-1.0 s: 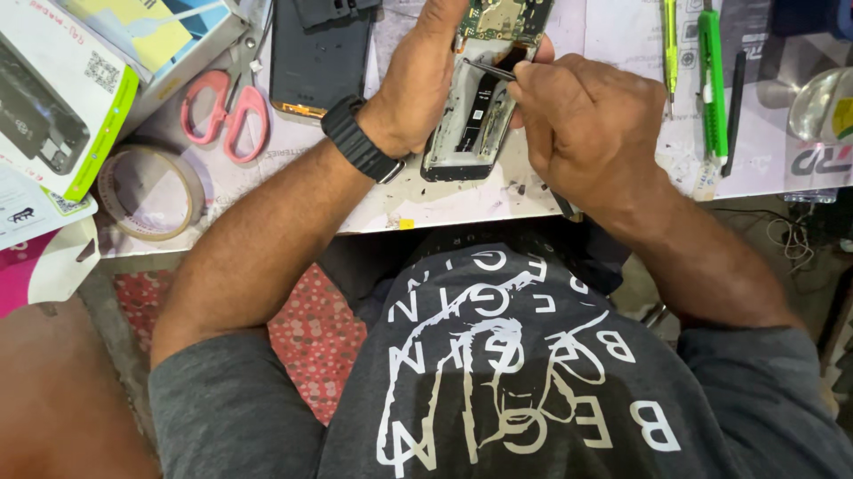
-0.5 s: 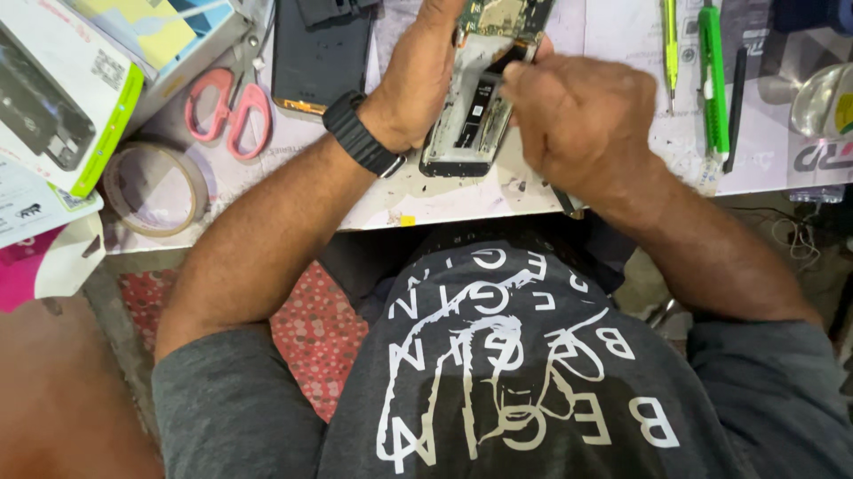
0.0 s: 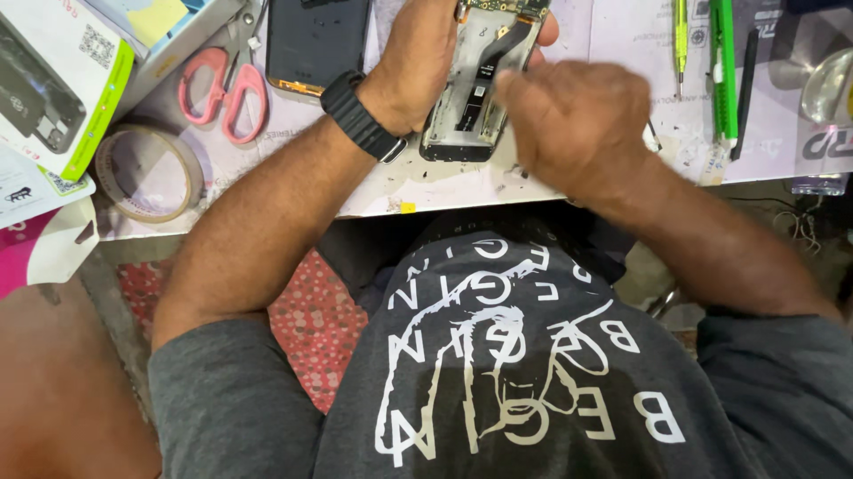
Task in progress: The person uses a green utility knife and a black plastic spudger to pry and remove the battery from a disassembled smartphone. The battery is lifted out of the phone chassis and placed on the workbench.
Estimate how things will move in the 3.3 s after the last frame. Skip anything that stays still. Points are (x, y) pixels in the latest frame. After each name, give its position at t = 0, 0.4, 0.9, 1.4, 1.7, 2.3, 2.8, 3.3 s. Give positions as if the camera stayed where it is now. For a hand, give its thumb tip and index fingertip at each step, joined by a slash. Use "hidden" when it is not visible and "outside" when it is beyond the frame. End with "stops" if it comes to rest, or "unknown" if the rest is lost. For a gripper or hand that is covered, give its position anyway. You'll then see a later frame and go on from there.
right hand: (510, 89)/(512, 87) (514, 78)/(513, 76) (511, 96)/(506, 89) (496, 110)/(495, 102) (502, 109)/(500, 101) (513, 101)/(508, 95) (517, 102)/(510, 96) (506, 101)/(503, 99)

